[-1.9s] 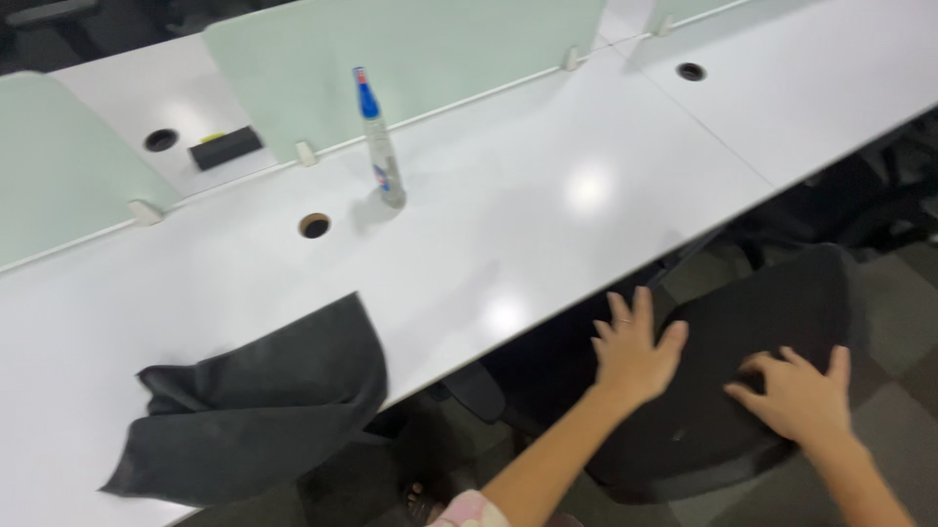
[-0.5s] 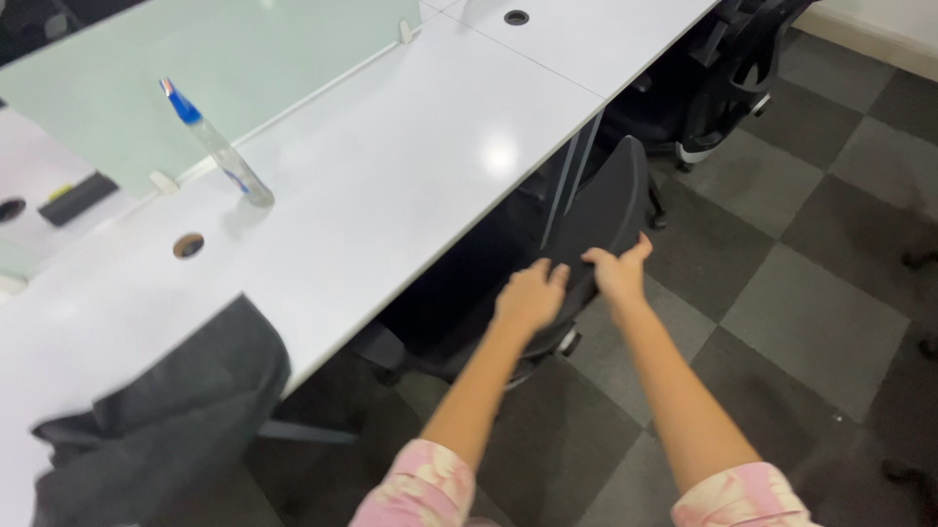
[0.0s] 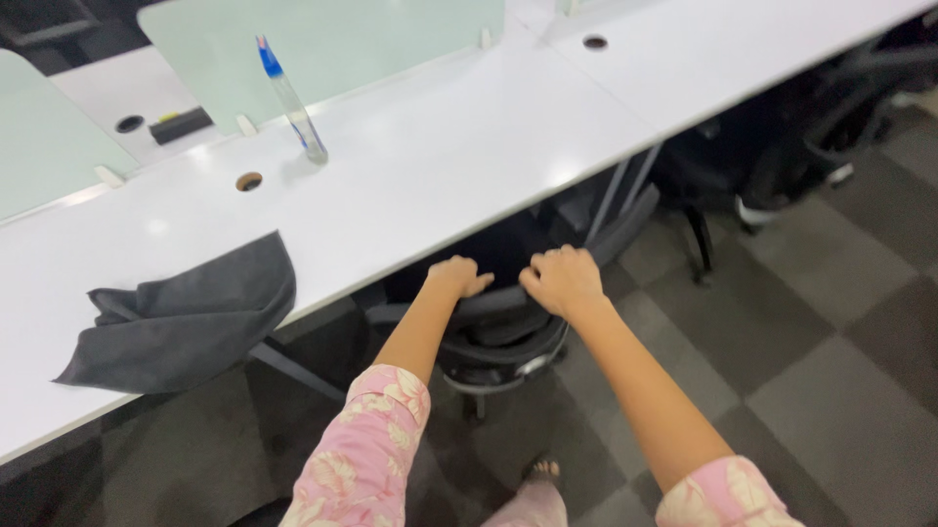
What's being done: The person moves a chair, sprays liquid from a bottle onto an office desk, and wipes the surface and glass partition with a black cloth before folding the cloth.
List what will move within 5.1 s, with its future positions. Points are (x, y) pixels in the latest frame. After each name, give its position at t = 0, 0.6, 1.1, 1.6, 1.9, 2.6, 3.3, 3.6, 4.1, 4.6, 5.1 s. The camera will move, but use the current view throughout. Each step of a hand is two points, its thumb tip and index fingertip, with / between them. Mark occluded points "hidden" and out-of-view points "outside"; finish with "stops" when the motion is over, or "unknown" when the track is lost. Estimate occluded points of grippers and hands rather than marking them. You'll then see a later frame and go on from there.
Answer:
black office chair: (506, 300) (530, 305) (553, 319) (627, 411) (636, 452) (601, 402) (601, 402) (601, 402) (601, 402) (601, 402) hidden
left hand: (492, 276)/(471, 277) (503, 317)/(485, 316) (533, 329)/(516, 326) (571, 358)/(541, 344) (499, 408)/(471, 393) outside outside outside outside (121, 501)/(73, 485) (131, 324)/(83, 302)
right hand: (531, 273)/(543, 276) (554, 299)/(565, 298) (600, 330)/(609, 315) (730, 441)/(712, 404) (702, 426)/(676, 404) (680, 469)/(663, 442) outside/(657, 510) outside/(665, 515) (517, 513)/(492, 459) (367, 422)/(361, 364) (312, 279)/(315, 238)

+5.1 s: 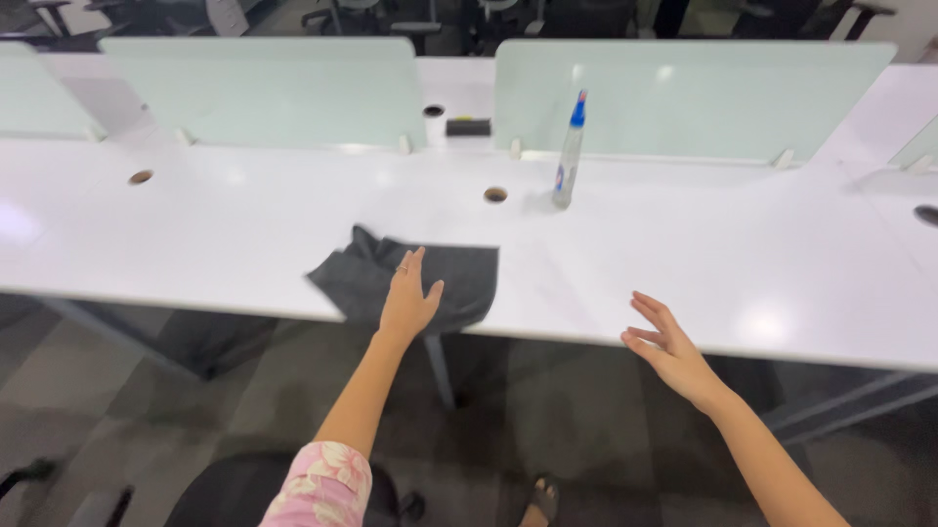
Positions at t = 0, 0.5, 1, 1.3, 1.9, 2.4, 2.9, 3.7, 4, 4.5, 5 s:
clear spray bottle with blue nozzle: (569, 155) (569, 155) (569, 155) (569, 155) (579, 192) (575, 208) (583, 240) (617, 319) (637, 255) (645, 301) (694, 291)
black cloth: (406, 283) (406, 283) (406, 268) (414, 264) (417, 257) (415, 259) (416, 258) (411, 255) (411, 257) (411, 258) (407, 246)
left hand: (438, 284)/(418, 249) (478, 228)/(475, 216) (489, 269)/(478, 252) (491, 255)/(481, 236) (497, 256)/(475, 217) (497, 243)/(476, 222) (498, 241)/(477, 221) (488, 237)/(474, 219) (487, 239)/(474, 221) (484, 236)/(471, 221) (487, 230)/(469, 221)
right hand: (626, 337)/(636, 295) (608, 191)/(634, 169) (585, 167)/(613, 154) (566, 147)/(607, 122) (563, 165)/(573, 152) (552, 181)/(557, 176) (555, 204)/(559, 205) (575, 279)/(576, 281) (606, 216)/(607, 217) (601, 263)/(611, 268) (654, 257)/(660, 259)

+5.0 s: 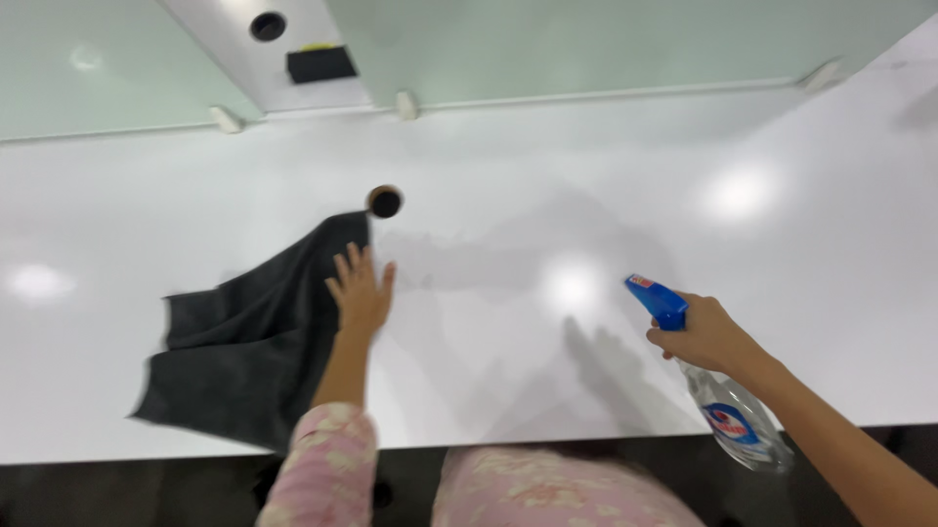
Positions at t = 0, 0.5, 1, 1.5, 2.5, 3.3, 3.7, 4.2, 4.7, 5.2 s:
clear spray bottle with blue nozzle: (712, 384) (905, 220) (911, 209) (721, 206) stops
black cloth: (261, 344) (248, 324) (248, 324) (248, 324) (247, 297) (289, 189) (292, 161) (300, 153) (326, 144) (347, 138)
left hand: (391, 268)/(364, 249) (429, 222)/(391, 204) (456, 203)/(426, 186) (426, 219)/(401, 206) (340, 232)/(317, 208) (381, 135)/(362, 115) (376, 94)/(355, 76) (372, 86)/(357, 67) (424, 125)/(402, 100) (441, 92)/(423, 70)
right hand: (651, 334)/(659, 329) (866, 191)/(885, 166) (916, 160)/outside (869, 200)/outside (612, 141)/(612, 123) (601, 127)/(600, 109) stops

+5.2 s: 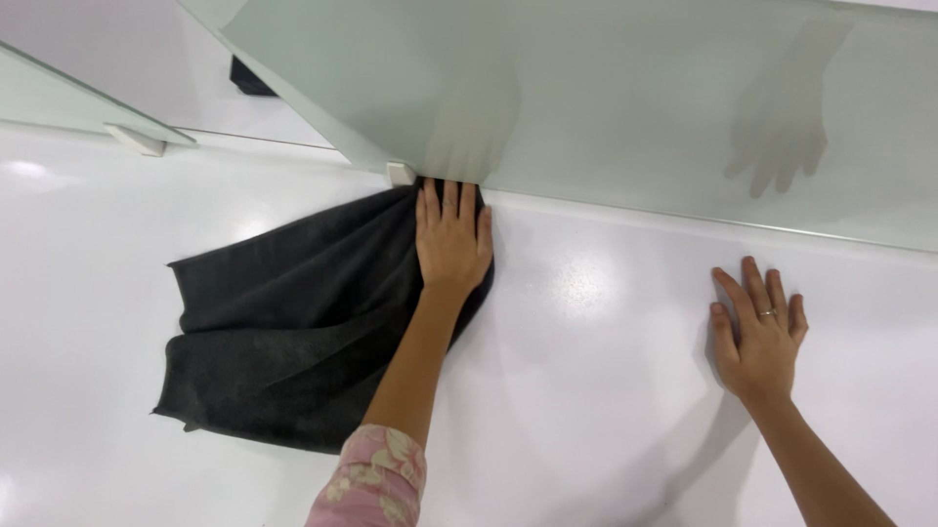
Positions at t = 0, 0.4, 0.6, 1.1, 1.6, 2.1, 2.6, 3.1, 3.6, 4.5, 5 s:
black cloth: (330, 322) (341, 314) (361, 316) (419, 354) (369, 333) (438, 349) (379, 359) (201, 386) (200, 427) (331, 510) (436, 466)
left hand: (488, 210)/(466, 172) (487, 209)/(466, 173) (510, 244)/(489, 201) (576, 295)/(571, 249) (469, 202)/(456, 168) (604, 319)/(593, 272) (515, 314)/(512, 272) (282, 344)/(270, 297) (335, 401)/(301, 351) (523, 488)/(483, 423) (615, 369)/(575, 315)
right hand: (719, 307)/(717, 275) (716, 305)/(714, 273) (709, 304)/(711, 273) (708, 304)/(708, 271) (709, 308)/(712, 275) (695, 301)/(698, 269) (704, 303)/(706, 270) (700, 292)/(702, 260) (690, 290)/(695, 255) (659, 391)/(661, 357) (657, 386)/(652, 357)

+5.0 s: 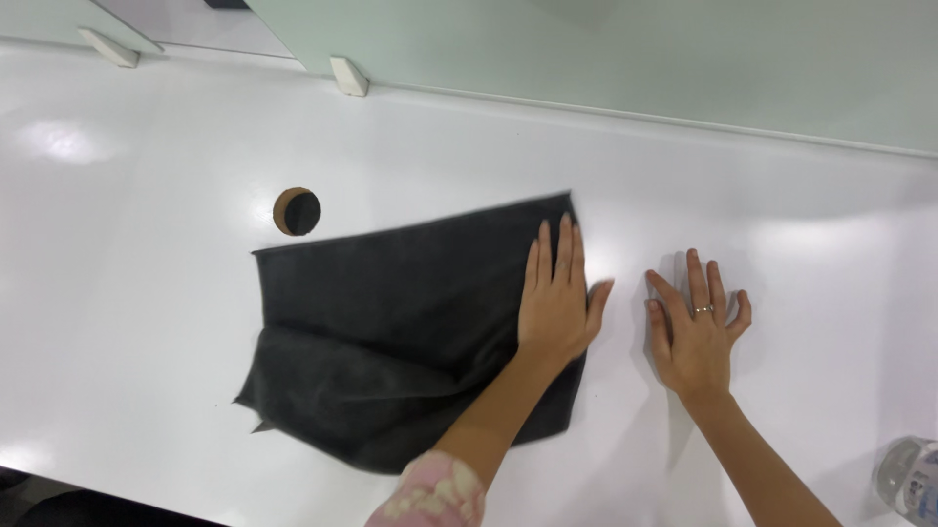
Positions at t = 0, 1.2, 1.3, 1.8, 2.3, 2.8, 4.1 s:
black cloth: (418, 337) (377, 349) (355, 354) (147, 391) (179, 400) (257, 445) outside
left hand: (610, 283)/(573, 229) (496, 334)/(499, 292) (453, 329)/(453, 288) (216, 344)/(205, 304) (333, 368)/(293, 316) (469, 454)/(437, 383) outside
right hand: (654, 303)/(651, 276) (655, 304)/(639, 281) (659, 304)/(644, 280) (670, 305)/(653, 285) (647, 314)/(629, 292) (634, 347)/(630, 316) outside

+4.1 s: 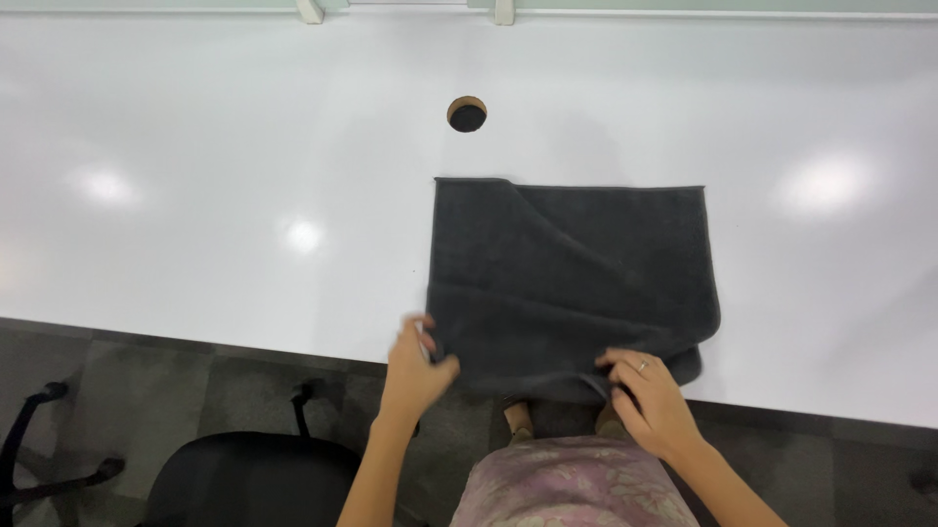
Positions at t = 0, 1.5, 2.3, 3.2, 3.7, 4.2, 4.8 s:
black cloth: (569, 285) (592, 169) (585, 173) (558, 264) (476, 283) (454, 274) (487, 264)
left hand: (451, 362)/(431, 323) (557, 137)/(528, 99) (551, 169)/(527, 133) (533, 286)/(515, 247) (448, 283)/(429, 245) (440, 255)/(424, 222) (636, 216)/(623, 172)
right hand: (615, 391)/(613, 382) (610, 137)/(653, 92) (609, 168)/(645, 131) (598, 305)/(636, 266) (521, 311)/(571, 270) (547, 297)/(576, 252) outside

